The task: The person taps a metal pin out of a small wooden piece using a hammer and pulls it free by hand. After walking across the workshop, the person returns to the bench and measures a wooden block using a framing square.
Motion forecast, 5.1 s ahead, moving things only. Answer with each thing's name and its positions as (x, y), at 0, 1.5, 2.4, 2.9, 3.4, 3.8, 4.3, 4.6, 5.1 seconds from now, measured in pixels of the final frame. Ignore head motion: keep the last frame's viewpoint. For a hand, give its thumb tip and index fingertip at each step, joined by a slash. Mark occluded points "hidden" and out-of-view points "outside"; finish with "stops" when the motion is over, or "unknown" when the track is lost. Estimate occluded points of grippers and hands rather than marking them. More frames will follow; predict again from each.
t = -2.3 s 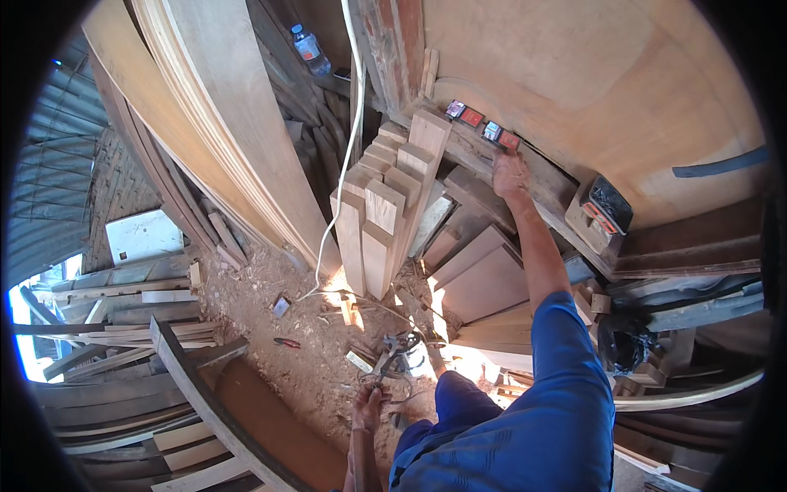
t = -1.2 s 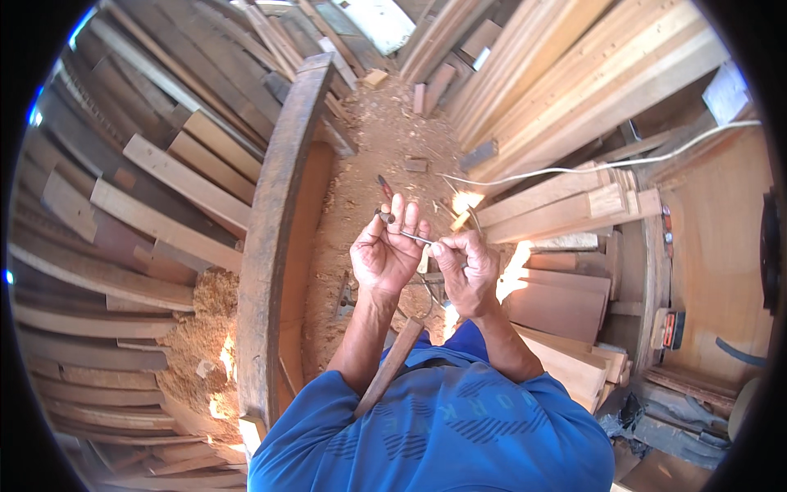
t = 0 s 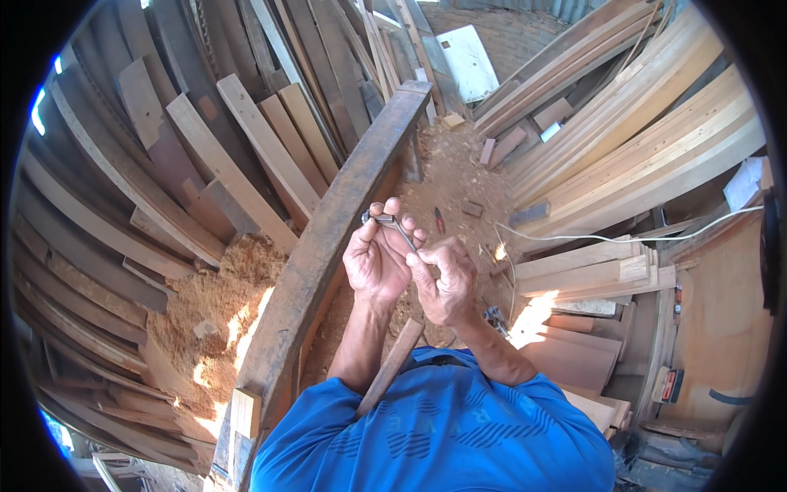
hammer with wooden handle: (391, 365) (412, 335) (380, 286) (390, 310) (411, 320) (393, 277) (410, 311) (395, 275) (388, 243)
thin metal pin: (406, 236) (307, 208) (309, 242) (311, 241) (328, 247) (316, 256) (311, 262) (322, 262) (339, 251)
small dark cylindrical piece: (380, 219) (252, 168) hidden hidden hidden hidden (258, 230) (265, 221) (305, 227)
left hand: (372, 217)/(378, 208) (259, 171)/(256, 179) (268, 225)/(266, 229) (272, 222)/(268, 228) (279, 222)/(278, 232) (264, 228)/(263, 239) (260, 222)/(259, 235) (272, 224)/(270, 235) (295, 226)/(311, 210)
right hand: (412, 258)/(424, 258) (376, 385)/(380, 375) (375, 312)/(379, 297) (370, 306)/(379, 303) (369, 312)/(378, 306) (367, 300)/(371, 295) (362, 307)/(371, 303) (360, 294)/(360, 261) (358, 271)/(350, 252)

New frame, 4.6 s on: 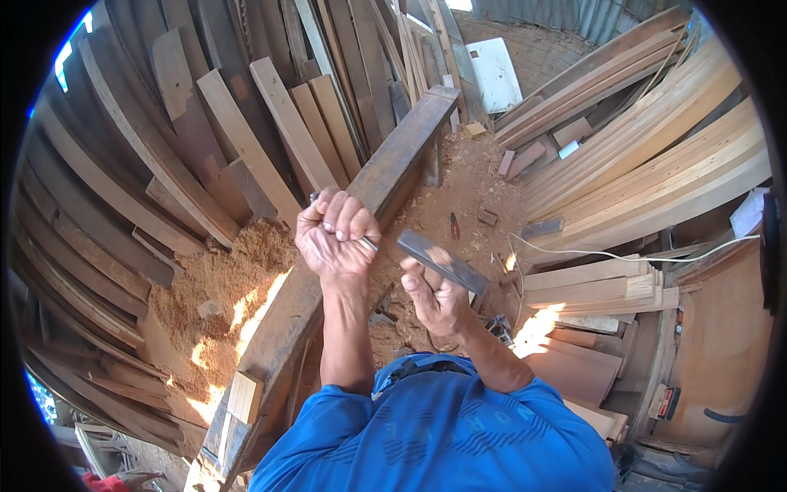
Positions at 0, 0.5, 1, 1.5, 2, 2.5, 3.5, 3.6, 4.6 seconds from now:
hammer with wooden handle: (441, 261) (436, 230) (435, 231) (477, 266) (584, 358) (650, 373) (656, 376) (649, 378) hidden
thin metal pin: (368, 244) (386, 234) (385, 234) (451, 272) hidden hidden hidden hidden hidden
small dark cylindrical piece: (315, 197) (354, 208) (344, 211) (379, 244) (478, 280) (522, 309) (550, 324) (546, 329) (435, 396)
left hand: (321, 201)/(319, 211) (343, 206)/(362, 192) (329, 206)/(349, 184) (379, 246)/(388, 240) (478, 283)/(482, 284) (524, 315)/(521, 313) (552, 327)/(548, 331) (547, 332)/(544, 334) (441, 396)/(444, 394)
right hand: (405, 276)/(408, 244) (404, 255)/(397, 236) (404, 250)/(395, 230) (465, 285)/(467, 293) (576, 358)/(570, 364) (651, 365)/(649, 370) (657, 369)/(657, 375) (649, 368)/(651, 374) (521, 351)/(526, 353)

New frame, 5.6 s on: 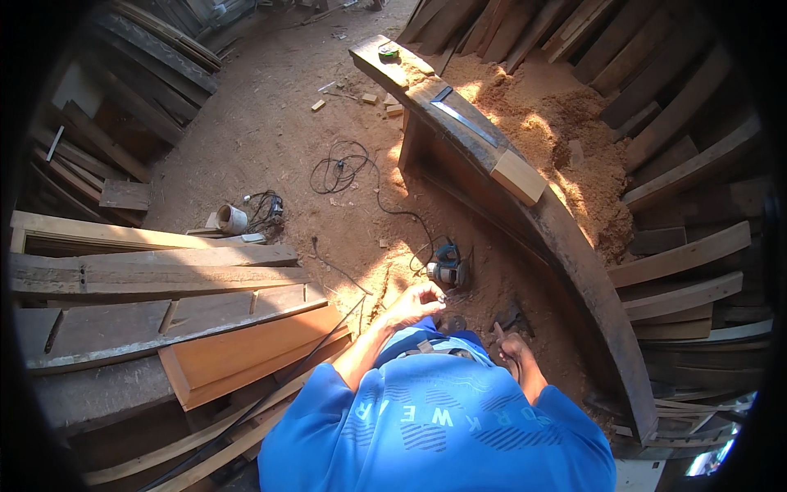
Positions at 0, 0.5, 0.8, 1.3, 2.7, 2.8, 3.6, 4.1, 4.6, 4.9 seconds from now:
hammer with wooden handle: (503, 339) (459, 280) (409, 211) hidden hidden hidden (272, 34) (260, 15) (254, 6) (241, 8)
small dark cylindrical piece: (438, 296) (388, 244) (324, 201) (262, 140) (208, 40) (207, 43) (211, 44) (212, 45) (207, 30) (204, 23)
left hand: (442, 308)/(440, 302) (387, 249)/(390, 244) (324, 205)/(328, 201) (260, 140)/(267, 138) (211, 39)/(211, 39) (209, 42)/(210, 43) (209, 57)/(210, 58) (214, 43)/(214, 44) (213, 39)/(214, 39) (205, 22)/(205, 23)
right hand: (496, 342)/(495, 345) (457, 290)/(464, 293) (407, 218)/(417, 219) (394, 191)/(406, 193) (295, 67)/(300, 70) (292, 64)/(297, 66) (270, 38)/(272, 39) (261, 16)/(262, 17) (252, 9)/(253, 9) (251, 4)/(252, 5)

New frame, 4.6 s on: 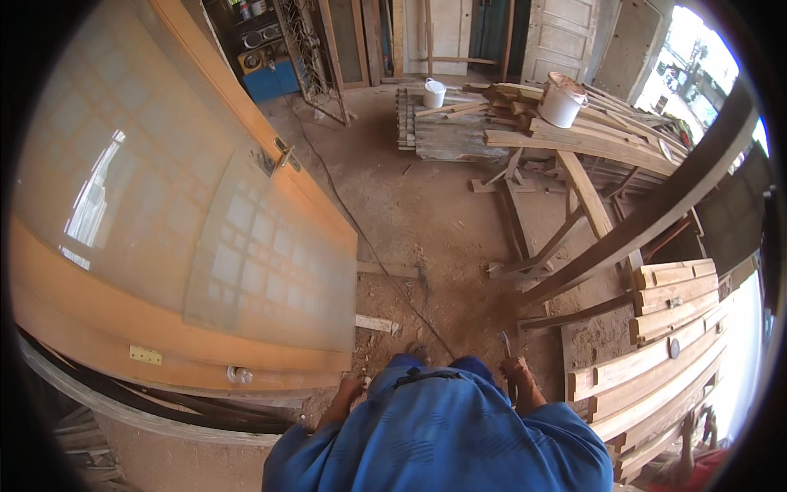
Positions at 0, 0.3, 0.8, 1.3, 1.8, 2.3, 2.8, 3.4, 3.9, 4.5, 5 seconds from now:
hammer with wooden handle: (507, 351) (483, 278) (446, 187) (423, 160) (382, 129) (319, 109) (288, 97) (258, 87) (254, 86) (213, 82) hidden
small dark cylindrical piece: (357, 335) (369, 248) hidden hidden hidden hidden hidden hidden hidden hidden (178, 98)
left hand: (361, 379)/(362, 382) (371, 252)/(371, 255) (366, 284)/(366, 290) (329, 180)/(329, 183) (308, 167)/(310, 168) (283, 148)/(285, 154) (255, 119)/(257, 122) (234, 127)/(235, 127) (208, 107)/(208, 107) (196, 97)/(196, 98) (179, 97)/(179, 98)
right hand: (499, 361)/(498, 366) (508, 337)/(509, 338) (450, 196)/(453, 201) (426, 167)/(429, 170) (383, 131)/(384, 131) (320, 111)/(322, 113) (304, 96)/(303, 97) (258, 88)/(260, 89) (253, 87)/(255, 88) (218, 79)/(219, 81) (190, 79)/(190, 80)

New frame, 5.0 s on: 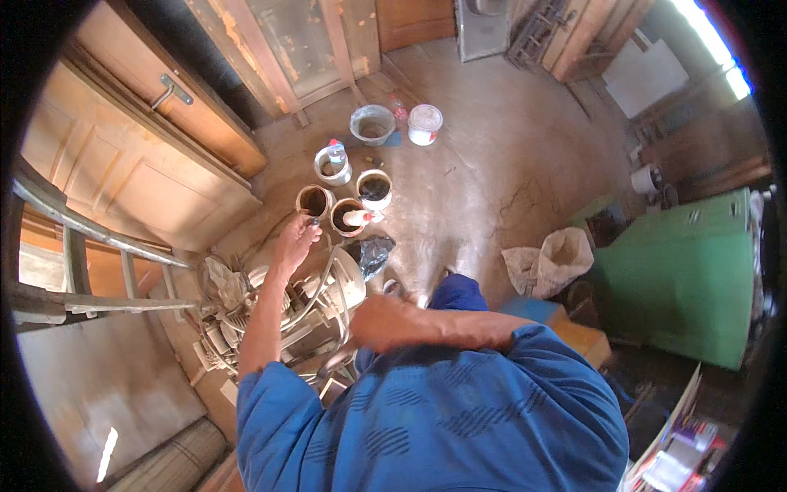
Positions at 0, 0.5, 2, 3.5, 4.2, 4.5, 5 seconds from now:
hammer with wooden handle: hidden hidden (425, 352) (460, 371) (484, 447) (467, 481) outside
small dark cylindrical piece: (312, 221) hidden hidden (366, 387) (430, 491) outside outside
left hand: (314, 227)/(316, 226) (333, 260)/(335, 260) (411, 310)/(410, 312) (366, 388)/(370, 382) (430, 491)/(429, 490) outside outside
right hand: (375, 342)/(373, 338) (356, 256)/(347, 261) (340, 214)/(340, 212) (367, 379)/(367, 374) (402, 465)/(406, 462) (416, 490)/(421, 487) outside

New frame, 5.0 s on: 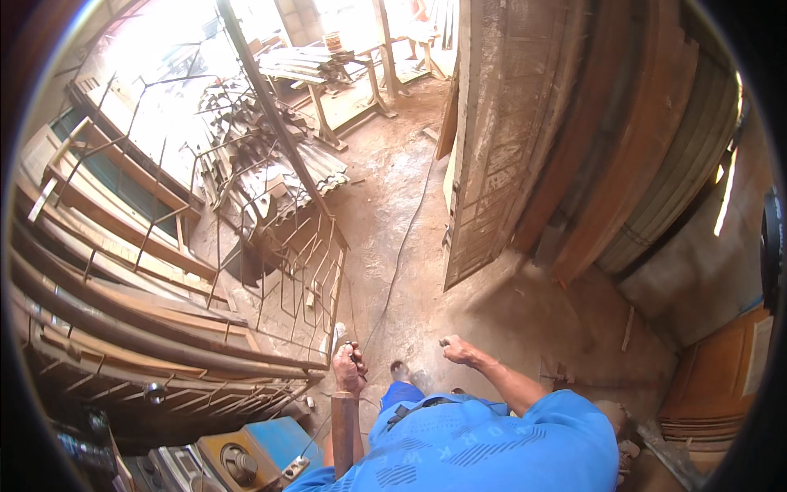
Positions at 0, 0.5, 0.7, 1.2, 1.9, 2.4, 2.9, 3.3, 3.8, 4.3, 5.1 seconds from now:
hammer with wooden handle: (343, 433) (304, 309) (306, 271) (323, 181) (351, 99) (383, 68) (408, 49) (432, 44) (468, 35) (496, 31) (522, 35)
small dark cylindrical piece: (354, 348) (332, 238) (329, 211) (332, 148) (372, 82) (397, 55) (423, 40) (450, 40) (480, 31) (509, 28) (528, 32)
left hand: (347, 344)/(353, 344) (331, 237)/(335, 239) (328, 206)/(332, 208) (330, 146)/(334, 147) (370, 81)/(372, 82) (396, 54)/(398, 55) (423, 39)/(424, 40) (450, 40)/(450, 41) (480, 31)/(481, 31) (509, 28)/(510, 28) (528, 32)/(529, 33)
right hand: (443, 353)/(439, 349) (410, 246)/(409, 242) (419, 247)/(421, 246) (400, 162)/(400, 163) (430, 171)/(431, 174) (442, 82)/(443, 84) (465, 97)/(464, 98) (468, 112)/(468, 115) (512, 54)/(512, 55) (521, 83)/(520, 85) (559, 58)/(560, 59)

